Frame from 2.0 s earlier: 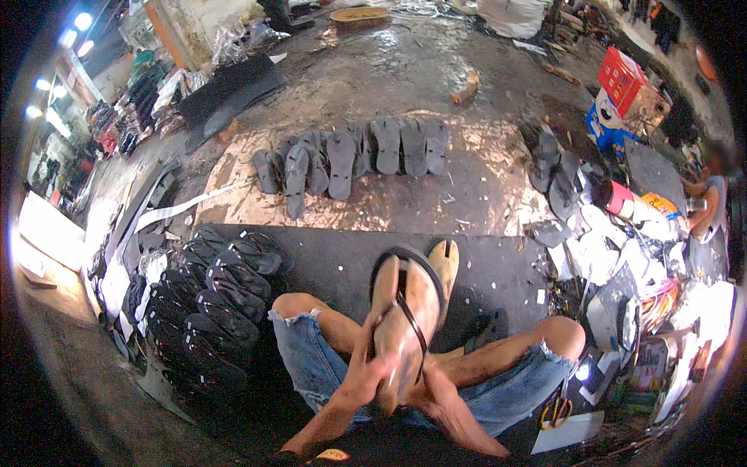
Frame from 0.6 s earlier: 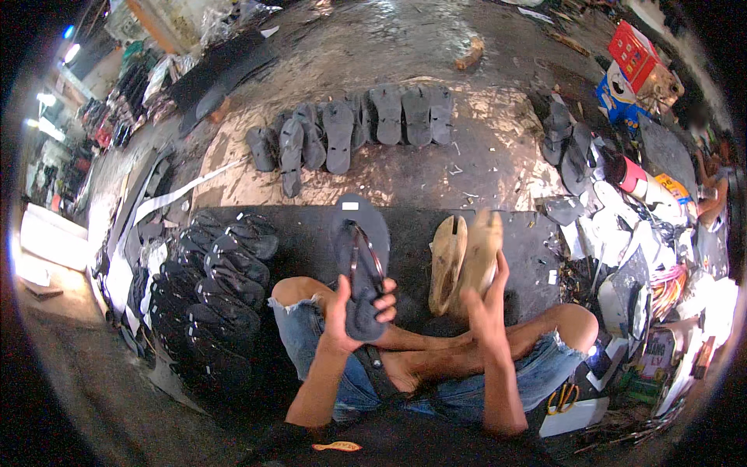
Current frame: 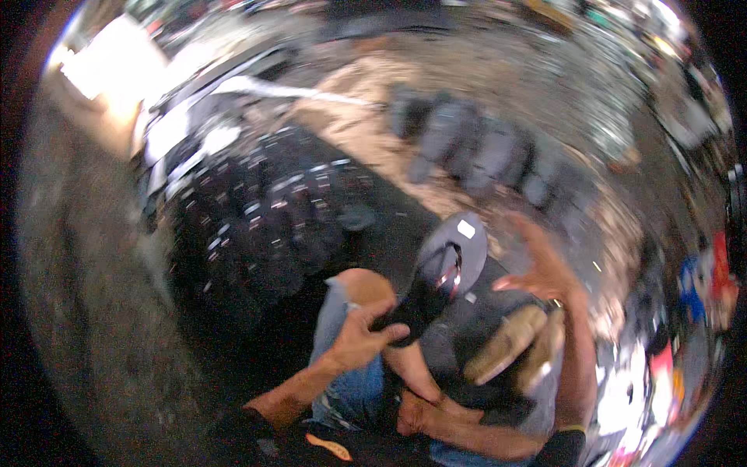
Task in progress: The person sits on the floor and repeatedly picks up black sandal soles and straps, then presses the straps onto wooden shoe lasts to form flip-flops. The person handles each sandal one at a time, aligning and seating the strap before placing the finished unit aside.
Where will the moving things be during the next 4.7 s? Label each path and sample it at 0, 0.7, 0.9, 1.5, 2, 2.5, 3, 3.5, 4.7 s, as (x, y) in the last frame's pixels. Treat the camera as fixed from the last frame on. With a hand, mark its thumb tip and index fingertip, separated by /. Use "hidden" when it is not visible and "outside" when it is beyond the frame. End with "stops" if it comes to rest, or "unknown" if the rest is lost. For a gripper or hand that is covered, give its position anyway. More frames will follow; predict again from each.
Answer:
wooden shoe last: (542, 354) (542, 354) (542, 354) (542, 354) (536, 332) (461, 390) (460, 392) (442, 351) (493, 381)
black flip-flop: (441, 274) (243, 256) stops
black flip-flop: (580, 204) (489, 292) (465, 398) (485, 440) (463, 329) (432, 299) (452, 371) (451, 349) (490, 369)
left hand: (401, 329)/(398, 311) (396, 323)/(392, 279) (453, 413)/(467, 388) (458, 429)/(474, 426) (458, 293)/(486, 257) (422, 268)/(427, 230) (485, 383)/(493, 326) (420, 358)/(436, 345) (457, 382)/(462, 369)
right hand: (506, 271)/(520, 216) (509, 352)/(526, 337) (458, 394)/(488, 372) (465, 440)/(503, 424) (518, 352)/(547, 343) (472, 432)/(486, 403) (441, 432)/(484, 423) (411, 424)/(448, 404) (430, 437)/(496, 390)

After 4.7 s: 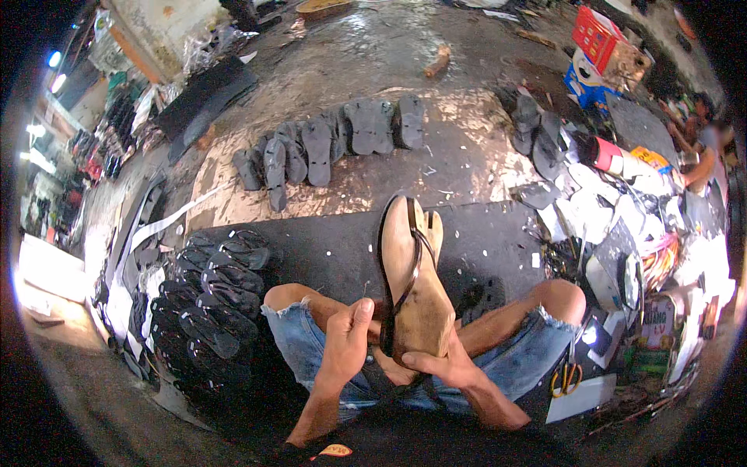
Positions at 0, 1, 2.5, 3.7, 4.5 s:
wooden shoe last: (414, 286) (405, 311) (466, 233) (466, 233) (410, 303)
black flip-flop: (394, 278) (337, 259) (213, 314) stops
black flip-flop: (410, 121) (410, 121) (373, 273) (410, 332) (297, 248)
left hand: (374, 303)/(381, 295) (325, 261)/(365, 261) (333, 288)/(312, 260) (402, 338)/(388, 318) (255, 240)/(238, 225)
right hand: (399, 362)/(425, 291) (408, 348)/(442, 283) (402, 299)/(400, 276) (420, 338)/(409, 306) (445, 315)/(436, 308)

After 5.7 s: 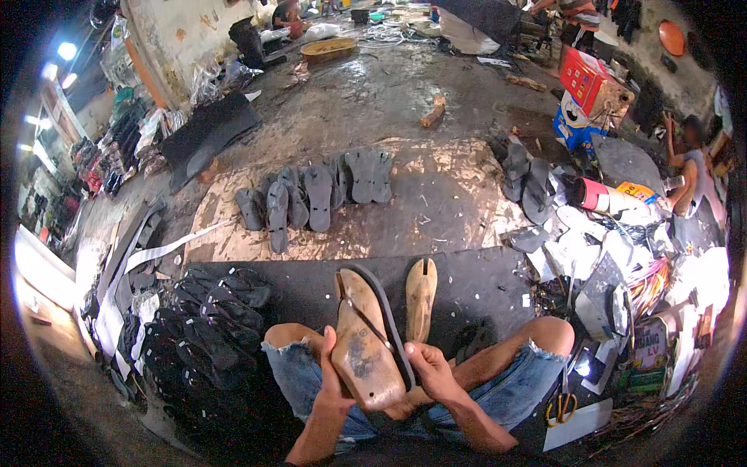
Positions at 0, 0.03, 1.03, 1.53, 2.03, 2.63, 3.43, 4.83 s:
wooden shoe last: (366, 344) (369, 347) (413, 322) (387, 301) (416, 329) (464, 279) stops
black flip-flop: (383, 325) (386, 326) (381, 311) (375, 282) (326, 272) (359, 292) hidden hidden
black flip-flop: (379, 175) (379, 175) (379, 175) (379, 175) (379, 175) (379, 175) (324, 270) (390, 350)
black flip-flop: (362, 175) (362, 175) (362, 175) (362, 175) (362, 175) (354, 197) (341, 234) (397, 340)
left hand: (327, 332)/(370, 332) (326, 332)/(371, 332) (388, 353)/(398, 340) (347, 316)/(389, 308) (314, 285)/(345, 279) (375, 352)/(361, 331) (270, 301)/(253, 286) (376, 362)/(380, 347)
right hand: (408, 349)/(393, 362) (408, 350)/(392, 366) (420, 385)/(417, 325) (382, 364)/(414, 298) (422, 357)/(442, 311) (340, 280)/(324, 221) (384, 224)/(381, 211) (411, 355)/(393, 327)

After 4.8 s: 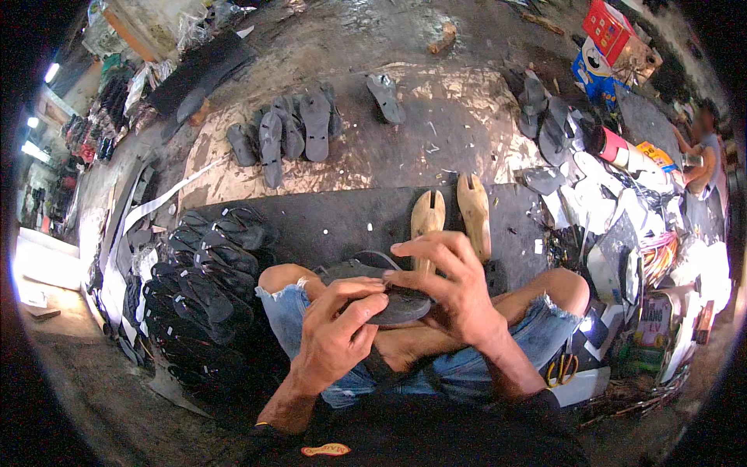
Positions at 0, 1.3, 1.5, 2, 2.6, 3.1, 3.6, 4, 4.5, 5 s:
wooden shoe last: (426, 224) (365, 280) (361, 290) (358, 302) (391, 287) (425, 257) (400, 266) (378, 282) (437, 201) (437, 201)
black flip-flop: (391, 304) (342, 262) (358, 272) (379, 276) (406, 261) (401, 246) (376, 254) (332, 203) (356, 255) (194, 317)
left hand: (376, 316)/(380, 301) (317, 239)/(306, 212) (337, 283)/(354, 269) (305, 295)/(357, 289) (372, 326)/(368, 261) (370, 276)/(374, 265) (398, 324)/(402, 294) (308, 245)/(308, 226) (345, 312)/(331, 276) (218, 337)/(200, 333)
right hand: (415, 309)/(394, 276) (399, 338)/(401, 287) (381, 351)/(379, 305) (420, 316)/(415, 337) (403, 308)/(380, 311) (408, 333)/(421, 268) (403, 350)/(432, 252) (390, 314)/(422, 250) (396, 220)/(403, 204) (417, 289)/(431, 233)

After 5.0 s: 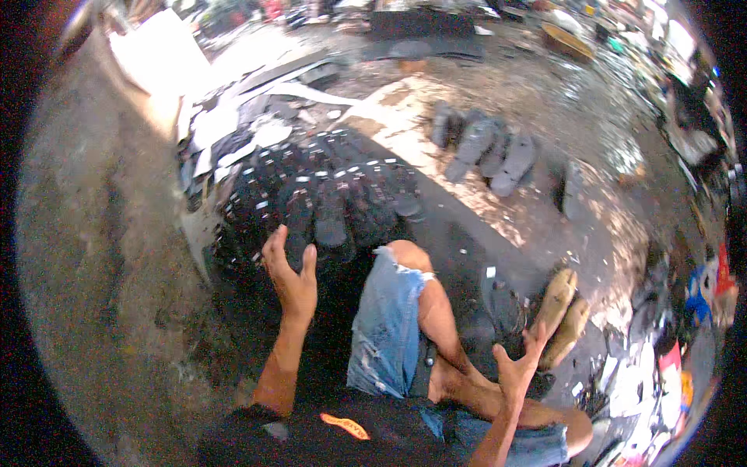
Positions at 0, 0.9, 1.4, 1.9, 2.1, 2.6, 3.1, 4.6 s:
wooden shoe last: (567, 333) (567, 333) (562, 326) (496, 331) (496, 315) (505, 306) (457, 325) (500, 314)
black flip-flop: (502, 304) (494, 360) (480, 274) (444, 221) (466, 261) (477, 278) (464, 310) (491, 288)
left hand: (306, 253)/(290, 236) (507, 366)/(532, 352) (499, 236)/(521, 217) (471, 221)/(445, 169) (483, 220)/(484, 194) (513, 238)/(516, 227) (454, 290)/(468, 304) (480, 335)/(495, 325)
right hand: (490, 349)/(536, 318) (520, 373)/(547, 346) (545, 338)/(570, 334) (518, 366)/(513, 352) (500, 375)/(525, 348) (493, 361)/(524, 339) (489, 348)/(475, 341) (472, 381)/(539, 332)

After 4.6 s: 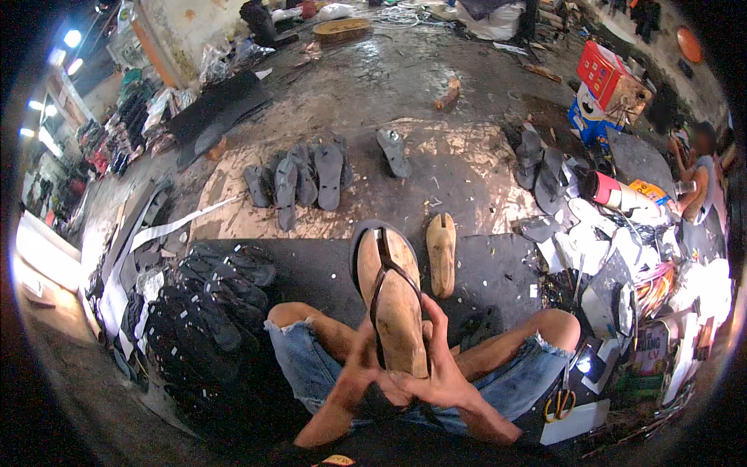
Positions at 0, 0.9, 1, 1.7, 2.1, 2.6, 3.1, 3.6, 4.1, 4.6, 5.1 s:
wooden shoe last: (393, 304) (471, 261) (471, 261) (471, 261) (471, 261) (471, 261) (471, 261) (471, 261) (471, 261) (469, 263) (415, 329)
black flip-flop: (379, 286) (450, 333) (445, 328) hidden hidden hidden hidden hidden hidden hidden hidden
black flip-flop: (393, 152) (393, 152) (393, 152) (393, 152) (351, 155) (379, 203) hidden hidden hidden hidden hidden
black flip-flop: (286, 193) (286, 193) (286, 193) (286, 193) (286, 193) (330, 250) (387, 288) (431, 342) (384, 285) (345, 301) (306, 261)
bunch of black flip-flops: (306, 176) (306, 176) (306, 176) (306, 176) (305, 184) (351, 218) (352, 229) stops
left hand: (389, 332)/(402, 312) (422, 386)/(458, 374) (444, 386)/(451, 361) (180, 316)/(164, 307) (266, 185)/(258, 185) (316, 219)/(305, 215) (365, 290)/(355, 253) (412, 351)/(413, 330) (379, 293)/(365, 275) (344, 308)/(325, 280) (269, 254)/(253, 229)
right hand: (390, 379)/(424, 299) (421, 311)/(417, 242) (418, 312)/(415, 236) (414, 175)/(428, 151) (348, 172)/(371, 160) (381, 244)/(397, 205) (423, 340)/(415, 296) (438, 347)/(445, 306) (463, 286)/(487, 255) (467, 279)/(485, 262) (453, 345)/(443, 333)

